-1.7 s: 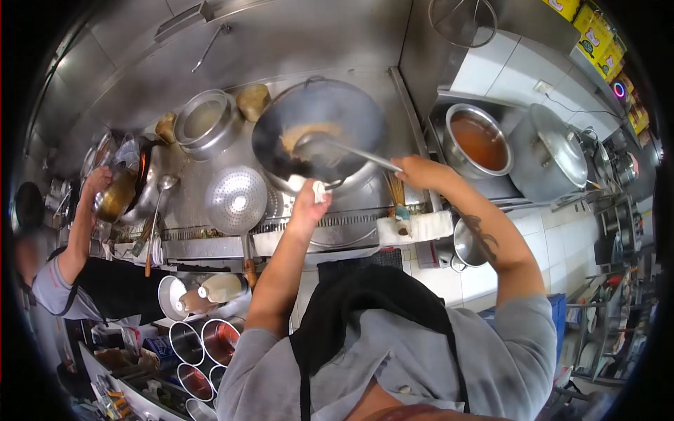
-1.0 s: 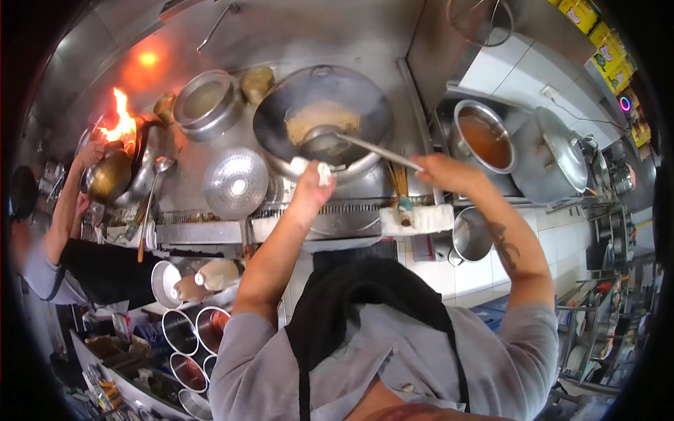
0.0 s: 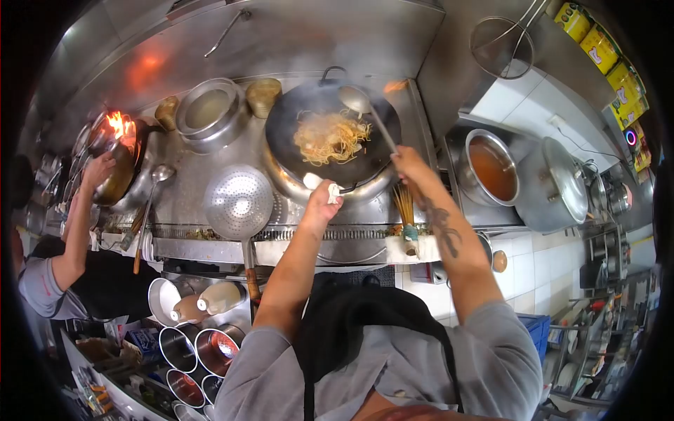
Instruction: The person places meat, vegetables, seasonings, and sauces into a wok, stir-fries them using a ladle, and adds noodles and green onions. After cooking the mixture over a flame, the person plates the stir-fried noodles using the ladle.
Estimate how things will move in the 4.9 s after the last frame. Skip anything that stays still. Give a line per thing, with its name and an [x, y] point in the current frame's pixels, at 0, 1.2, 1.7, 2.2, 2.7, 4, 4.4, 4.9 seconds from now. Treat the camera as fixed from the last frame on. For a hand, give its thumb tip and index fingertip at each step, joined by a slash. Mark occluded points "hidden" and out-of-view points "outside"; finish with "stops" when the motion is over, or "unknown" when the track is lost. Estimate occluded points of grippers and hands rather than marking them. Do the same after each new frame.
black wok: [332, 137] [335, 158] [333, 152] [333, 144] [333, 135] [339, 157] [343, 150] [339, 144]
long metal ladle with wooden handle: [383, 131] [385, 167] [401, 192] [406, 151] [351, 145] [394, 158] [401, 183] [393, 168]
folded white cloth: [325, 188] [331, 232] [326, 217] [322, 205] [324, 188] [338, 235] [337, 208] [327, 204]
stir-fried noodles with vegetables: [330, 138] [340, 121] [330, 151] [327, 143] [323, 135] [342, 125] [343, 152] [338, 138]
left hand: [333, 181]/[332, 181] [336, 225]/[339, 226] [329, 200]/[335, 201] [326, 196]/[329, 197] [331, 182]/[330, 182] [340, 227]/[346, 230] [341, 195]/[345, 197] [331, 193]/[334, 195]
right hand: [393, 156]/[394, 157] [424, 205]/[425, 195] [449, 222]/[444, 203] [436, 193]/[438, 178] [368, 165]/[369, 169] [430, 187]/[427, 176] [447, 203]/[443, 194] [434, 202]/[430, 186]

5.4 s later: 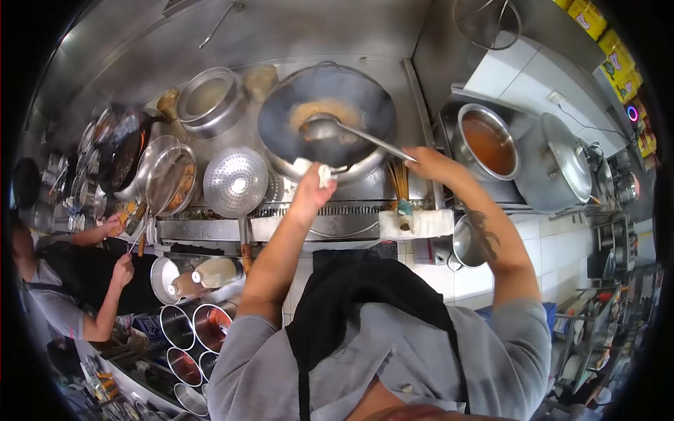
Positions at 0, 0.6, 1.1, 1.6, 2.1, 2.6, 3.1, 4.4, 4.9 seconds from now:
black wok: [326, 119] [323, 115] [327, 128] [323, 122] [322, 126] [324, 108] [361, 169] [202, 66] [149, 248]
long metal ladle with wooden handle: [373, 140] [383, 156] [377, 141] [378, 152] [386, 135] [397, 141] [409, 240] [111, 104] hidden
folded white cloth: [318, 173] [321, 171] [318, 198] [317, 173] [305, 184] [308, 200] [318, 240] [202, 54] [196, 114]
stir-fried noodles with vegetables: [323, 114] [319, 118] [325, 104] [317, 124] [316, 131] [312, 88] [358, 180] [157, 14] hidden
left hand: [321, 164]/[324, 164] [321, 159]/[327, 159] [322, 188]/[325, 189] [319, 164]/[325, 162] [312, 176]/[312, 176] [324, 199]/[321, 196] [328, 236]/[331, 239] [201, 58]/[197, 62] [182, 132]/[179, 135]
right hand: [408, 166]/[403, 155] [430, 183]/[423, 164] [422, 174]/[420, 160] [419, 179]/[415, 161] [412, 190]/[414, 163] [400, 177]/[402, 168] [423, 258]/[409, 254] [103, 108]/[118, 103] unknown

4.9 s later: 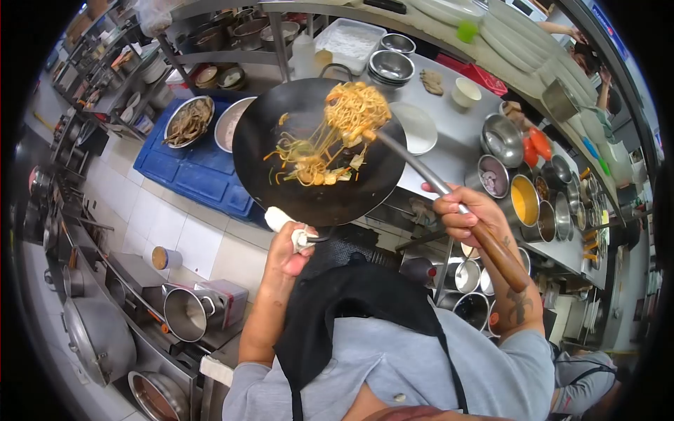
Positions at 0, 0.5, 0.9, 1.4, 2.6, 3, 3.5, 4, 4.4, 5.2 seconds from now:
black wok: [319, 152] [338, 99] [338, 90] [345, 90] [350, 83] [354, 80] [350, 75] [352, 72] stops
long metal ladle with wooden handle: [430, 177] [445, 99] [428, 116] [419, 130] [433, 109] [379, 83] [389, 88] [388, 90] [402, 95] [403, 101]
folded white cloth: [289, 228] [324, 145] [326, 135] [333, 135] [338, 123] [343, 121] [339, 114] [343, 110] [343, 108] [346, 102]
stir-fried noodles with vegetables: [354, 114] [415, 60] [405, 82] [406, 93] stops
left hand: [300, 223]/[303, 225] [332, 143]/[334, 143] [333, 133]/[334, 133] [338, 132]/[339, 132] [346, 122]/[348, 123] [351, 119]/[354, 121] [347, 112]/[349, 114] [351, 107]/[352, 109] [352, 106]/[353, 108] [354, 100]/[355, 102]
right hand: [449, 196]/[428, 189] [460, 111]/[450, 108] [436, 126]/[430, 124] [424, 148]/[425, 137] [458, 132]/[451, 118] [387, 100]/[382, 94] [421, 108]/[411, 95] [420, 109]/[411, 97] [433, 114]/[425, 102] [430, 124]/[424, 108]

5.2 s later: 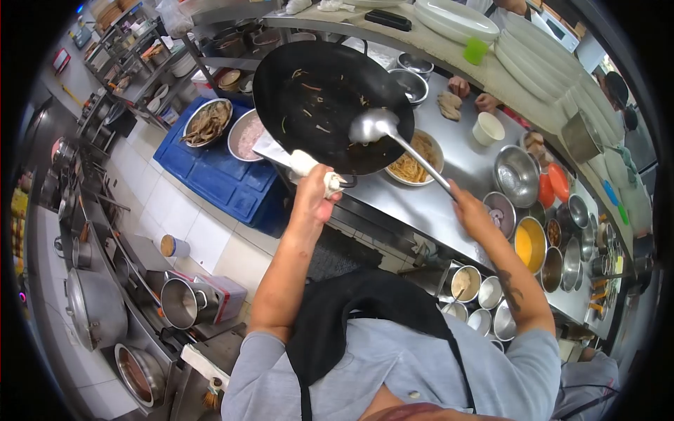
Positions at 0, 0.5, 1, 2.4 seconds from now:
black wok: [333, 107] [331, 101] [334, 103] [157, 255]
long metal ladle with wooden handle: [421, 161] [428, 156] [471, 157] [194, 214]
folded white cloth: [314, 169] [313, 163] [314, 165] [184, 312]
left hand: [328, 166]/[329, 168] [327, 158]/[329, 161] [327, 161]/[328, 163] [186, 304]/[189, 304]
right hand: [456, 203]/[452, 179] [463, 198]/[457, 174] [505, 202]/[500, 177] [245, 245]/[240, 228]

